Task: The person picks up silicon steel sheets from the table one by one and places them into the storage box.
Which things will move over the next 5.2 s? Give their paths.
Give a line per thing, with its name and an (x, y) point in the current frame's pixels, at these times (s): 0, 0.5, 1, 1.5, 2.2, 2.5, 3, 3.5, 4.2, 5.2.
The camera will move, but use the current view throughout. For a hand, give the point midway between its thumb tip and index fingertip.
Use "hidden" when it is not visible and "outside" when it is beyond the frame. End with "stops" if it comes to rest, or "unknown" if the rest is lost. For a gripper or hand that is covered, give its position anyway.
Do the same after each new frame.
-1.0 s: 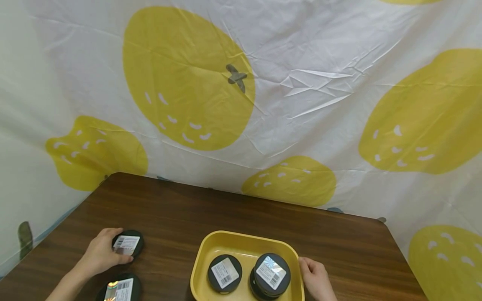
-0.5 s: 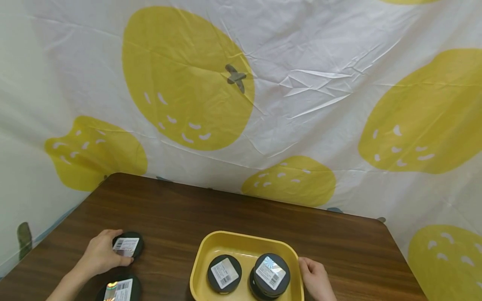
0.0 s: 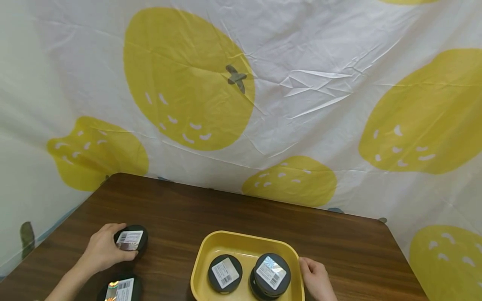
round black disc with label: (131, 239) (136, 237) (146, 234) (153, 234) (168, 230) (175, 228) (182, 227) (188, 228) (197, 230) (204, 235)
left hand: (136, 234) (141, 230) (150, 228) (158, 227) (172, 223) (177, 220) (185, 220) (190, 221) (199, 223) (205, 228)

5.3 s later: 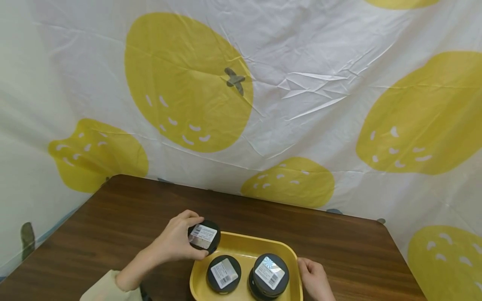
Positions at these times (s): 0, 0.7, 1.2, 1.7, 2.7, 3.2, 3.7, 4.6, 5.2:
round black disc with label: (204, 237) (214, 242) (220, 246) (224, 253) (227, 264) (228, 268) stops
left hand: (205, 229) (215, 235) (221, 239) (224, 245) (227, 256) (227, 260) (227, 261) (227, 259) (221, 251)

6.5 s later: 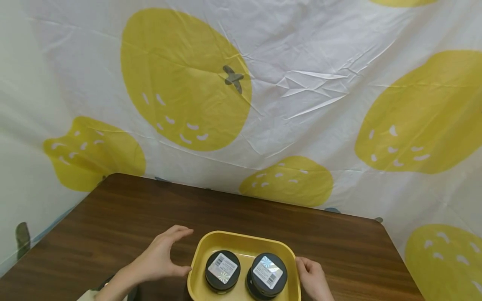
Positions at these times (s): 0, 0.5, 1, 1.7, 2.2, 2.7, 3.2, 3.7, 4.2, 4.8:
left hand: (194, 243) (184, 240) (174, 241) (155, 246) (146, 249) (138, 252) (129, 259) (125, 266) (123, 271) (124, 279)

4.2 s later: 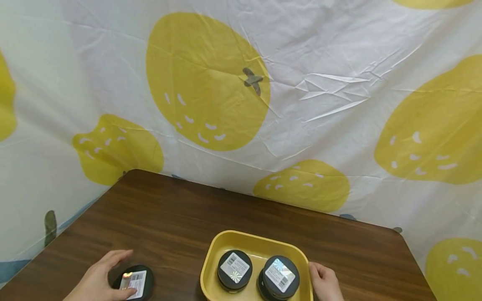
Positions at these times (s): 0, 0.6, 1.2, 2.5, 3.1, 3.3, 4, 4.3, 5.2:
round black disc with label: (133, 284) (133, 284) (135, 285) (150, 260) (167, 250) (175, 249) (187, 248) (195, 249) (208, 249)
left hand: (140, 263) (140, 270) (141, 272) (155, 251) (171, 242) (177, 241) (189, 241) (196, 242) (209, 242)

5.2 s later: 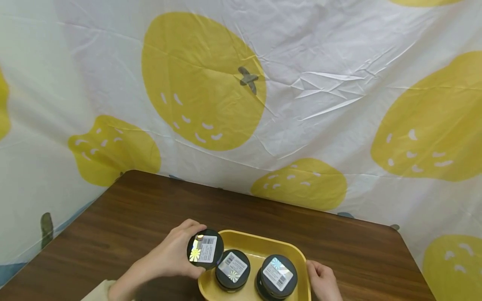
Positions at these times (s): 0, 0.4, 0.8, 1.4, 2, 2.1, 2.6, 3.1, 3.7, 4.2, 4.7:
round black disc with label: (205, 248) (215, 249) (221, 250) (227, 249) (232, 253) (233, 254) (235, 258) (236, 260) stops
left hand: (206, 242) (214, 241) (220, 242) (226, 241) (231, 246) (231, 247) (233, 251) (233, 252) stops

